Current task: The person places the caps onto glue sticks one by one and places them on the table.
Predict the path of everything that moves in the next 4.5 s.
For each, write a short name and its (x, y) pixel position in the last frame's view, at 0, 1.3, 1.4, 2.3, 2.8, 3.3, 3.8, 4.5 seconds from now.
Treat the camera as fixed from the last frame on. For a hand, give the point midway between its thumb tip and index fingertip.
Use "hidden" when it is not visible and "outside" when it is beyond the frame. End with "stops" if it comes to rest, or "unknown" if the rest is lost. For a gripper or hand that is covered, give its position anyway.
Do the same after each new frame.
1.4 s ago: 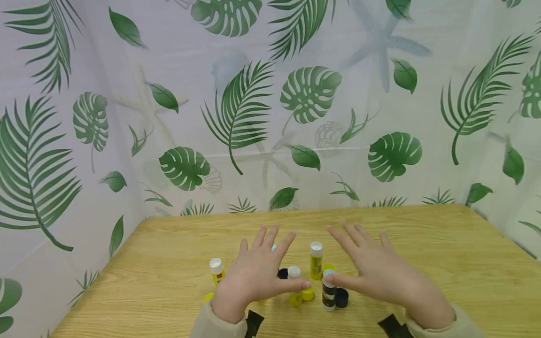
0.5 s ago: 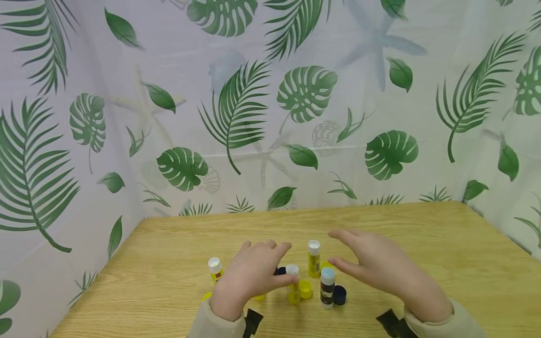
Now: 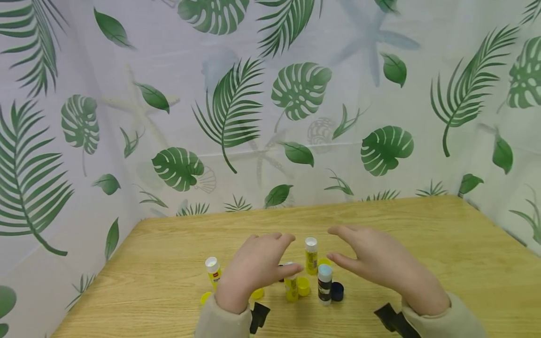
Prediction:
black glue stick: (325, 285) (325, 285) (325, 285) (325, 287) (324, 282) (320, 269) (321, 257) (318, 247)
left hand: (304, 247) (332, 261) (333, 264) (332, 271) (329, 268) (326, 260) (329, 248) (327, 233)
right hand: (330, 238) (337, 246) (338, 246) (338, 251) (338, 263) (330, 271) (330, 278) (324, 271)

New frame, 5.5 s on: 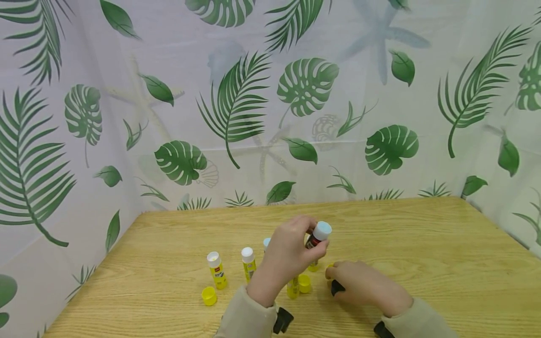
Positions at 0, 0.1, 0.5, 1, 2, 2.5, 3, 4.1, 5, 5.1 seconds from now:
dark blue cap: (336, 287) (337, 287) (336, 287) (340, 281) (345, 242) (353, 229) (358, 223) (349, 225) (345, 230) (344, 232)
right hand: (336, 282) (337, 282) (340, 281) (342, 276) (342, 238) (348, 222) (356, 220) (351, 219) (345, 225) (344, 226)

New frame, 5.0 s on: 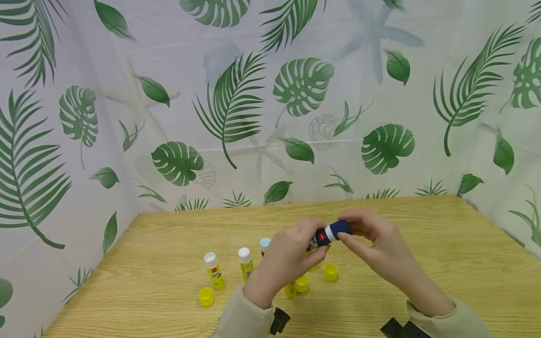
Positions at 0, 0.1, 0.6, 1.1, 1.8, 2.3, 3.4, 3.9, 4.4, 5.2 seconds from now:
black glue stick: (319, 238) (320, 239) (320, 239) (318, 238) (318, 239) (318, 240) (316, 243) (319, 239) (318, 226) (332, 232)
dark blue cap: (341, 229) (339, 231) (339, 231) (336, 232) (335, 234) (335, 235) (332, 238) (335, 232) (331, 210) (340, 211)
left hand: (331, 232) (331, 232) (332, 232) (329, 233) (330, 234) (330, 234) (328, 236) (332, 234) (330, 218) (323, 219)
right hand: (341, 224) (339, 225) (339, 225) (339, 227) (340, 228) (341, 228) (336, 231) (338, 224) (331, 204) (338, 208)

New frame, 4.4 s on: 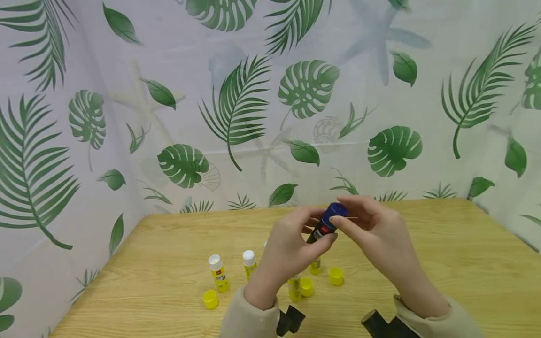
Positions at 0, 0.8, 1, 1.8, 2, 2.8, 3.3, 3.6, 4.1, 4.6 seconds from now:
black glue stick: (323, 229) (337, 235) (349, 235) (361, 245) (361, 249) (363, 256) stops
dark blue cap: (336, 213) (346, 214) (356, 215) (363, 228) (363, 231) (364, 239) (364, 238) stops
left hand: (336, 221) (329, 222) (327, 223) (326, 230) (327, 229) (328, 230) stops
right hand: (337, 207) (343, 211) (351, 212) (359, 223) (360, 226) (359, 234) stops

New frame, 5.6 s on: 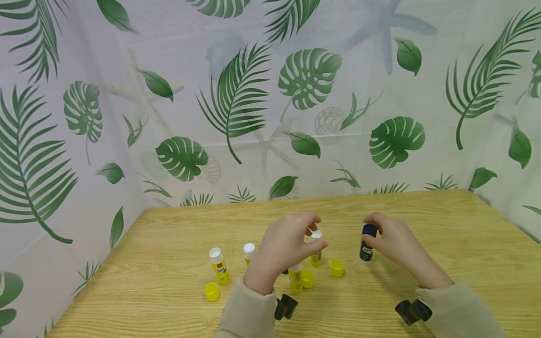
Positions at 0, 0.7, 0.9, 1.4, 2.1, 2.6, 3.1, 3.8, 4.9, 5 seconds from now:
yellow glue stick: (316, 250) (316, 250) (316, 250) (316, 250) (319, 249) (319, 251) (318, 254) (317, 235) (330, 218) (330, 218)
left hand: (328, 229) (329, 228) (330, 228) (327, 231) (326, 238) (322, 239) (323, 244) (324, 231) (339, 212) (340, 213)
right hand: (363, 225) (363, 224) (362, 224) (363, 224) (362, 224) (362, 225) (362, 224) (362, 220) (336, 247) (336, 250)

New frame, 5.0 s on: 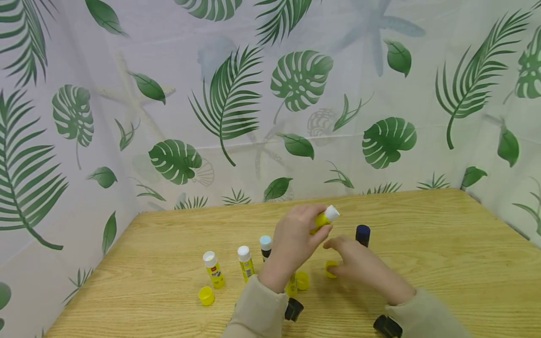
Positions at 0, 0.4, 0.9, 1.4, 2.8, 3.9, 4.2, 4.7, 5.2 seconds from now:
yellow glue stick: (322, 219) (323, 219) (325, 221) (327, 221) (329, 226) stops
yellow cap: (331, 269) (331, 268) (333, 273) (333, 278) (352, 229) (351, 222) stops
left hand: (333, 213) (334, 212) (330, 216) (333, 220) (332, 224) stops
right hand: (330, 251) (329, 261) (331, 267) (333, 272) (348, 224) (351, 219) stops

